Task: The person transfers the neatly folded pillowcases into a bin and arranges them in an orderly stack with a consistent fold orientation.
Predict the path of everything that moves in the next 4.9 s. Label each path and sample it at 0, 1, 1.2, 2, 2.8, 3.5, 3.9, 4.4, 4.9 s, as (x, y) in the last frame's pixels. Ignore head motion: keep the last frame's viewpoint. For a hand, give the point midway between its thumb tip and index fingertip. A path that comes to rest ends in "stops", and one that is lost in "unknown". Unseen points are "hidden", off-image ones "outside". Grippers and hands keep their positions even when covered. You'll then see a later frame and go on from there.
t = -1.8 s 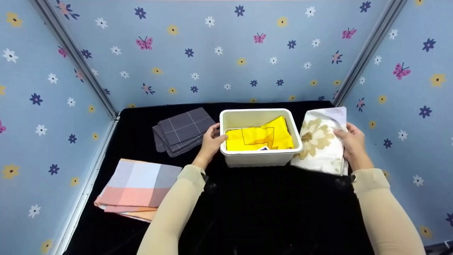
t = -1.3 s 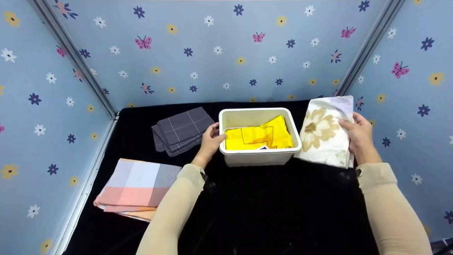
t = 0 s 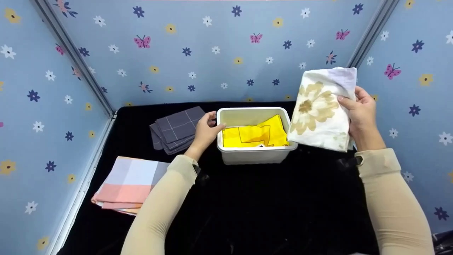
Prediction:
white floral pillowcase: (323, 109) (293, 109) (291, 108) (286, 111) (272, 118) (251, 115) (247, 113) (237, 115) (234, 120)
left hand: (216, 115) (252, 122) (256, 123) (253, 119) (244, 101) (243, 81) (243, 73) (237, 73) (230, 76)
right hand: (334, 88) (302, 87) (300, 87) (301, 93) (293, 117) (281, 122) (277, 112) (267, 102) (258, 122)

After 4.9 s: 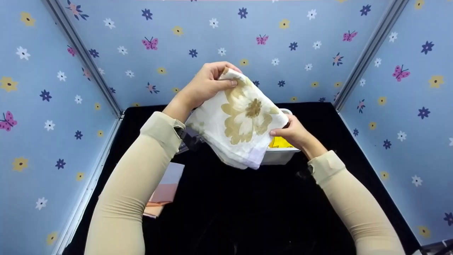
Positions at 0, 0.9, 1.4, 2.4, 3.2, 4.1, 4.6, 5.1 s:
white floral pillowcase: (239, 120) (250, 122) (258, 125) (267, 126) (263, 123) (263, 121) (264, 117) (263, 116)
left hand: (236, 77) (222, 91) (223, 101) (236, 126) (231, 117) (231, 111) (231, 108) (229, 108)
right hand: (263, 123) (276, 115) (280, 105) (286, 103) (285, 106) (285, 112) (287, 109) (286, 109)

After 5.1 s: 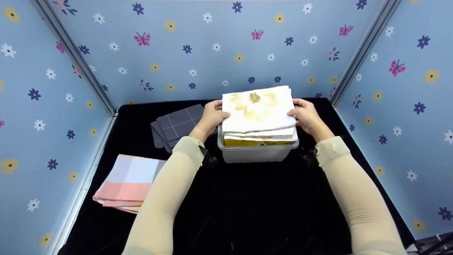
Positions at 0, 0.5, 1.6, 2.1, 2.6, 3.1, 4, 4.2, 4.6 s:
white floral pillowcase: (258, 113) (257, 117) (256, 124) (256, 131) (252, 131) stops
left hand: (224, 105) (223, 110) (221, 116) (222, 115) (221, 114) (212, 115) (197, 125) (194, 128) (187, 133)
right hand: (282, 105) (279, 109) (277, 116) (277, 117) (276, 117) (269, 117) (250, 124) (247, 127) (242, 134)

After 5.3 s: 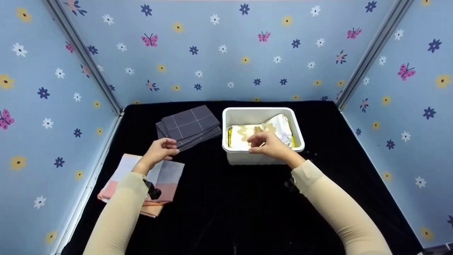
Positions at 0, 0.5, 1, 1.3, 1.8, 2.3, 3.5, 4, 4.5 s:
pink and blue checked pillowcase: (146, 183) (146, 183) (146, 183) (146, 177) (150, 176) (152, 176) (182, 158) hidden (198, 166)
left hand: (173, 143) (162, 151) (161, 158) (161, 160) (158, 165) (156, 162) (168, 144) (174, 138) (191, 135)
right hand: (244, 144) (243, 146) (243, 146) (243, 146) (243, 147) (243, 147) (243, 147) (241, 145) (231, 138)

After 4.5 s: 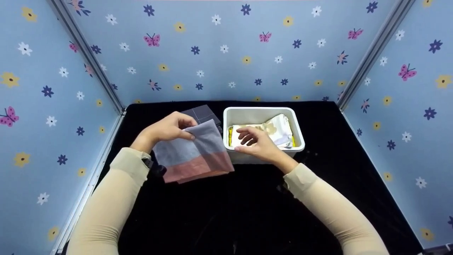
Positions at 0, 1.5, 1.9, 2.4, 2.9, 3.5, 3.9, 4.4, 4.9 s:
pink and blue checked pillowcase: (193, 152) (225, 153) (230, 151) (236, 145) (239, 135) (243, 128) (245, 126) (250, 129) (253, 127)
left hand: (191, 134) (215, 131) (206, 134) (199, 137) (207, 138) (207, 129) (206, 123) (211, 120) (216, 117)
right hand: (232, 137) (230, 138) (236, 135) (246, 131) (253, 120) (261, 114) (266, 111) (268, 115) (274, 116)

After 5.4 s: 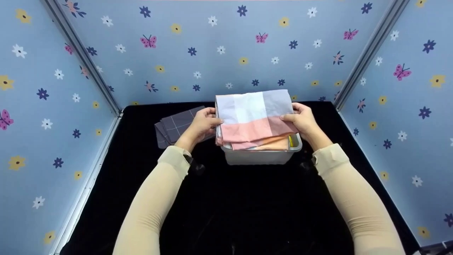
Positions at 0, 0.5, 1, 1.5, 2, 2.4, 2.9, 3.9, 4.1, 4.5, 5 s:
pink and blue checked pillowcase: (256, 120) (258, 115) (258, 121) (258, 126) (258, 128) (260, 130) (259, 131) stops
left hand: (218, 115) (222, 110) (224, 115) (225, 120) (226, 120) (226, 121) (225, 120) (217, 120) (214, 122) (207, 126) (200, 131)
right hand: (276, 109) (279, 104) (280, 111) (280, 118) (280, 120) (281, 120) (280, 122) (277, 123) (273, 123) (263, 126) (252, 131)

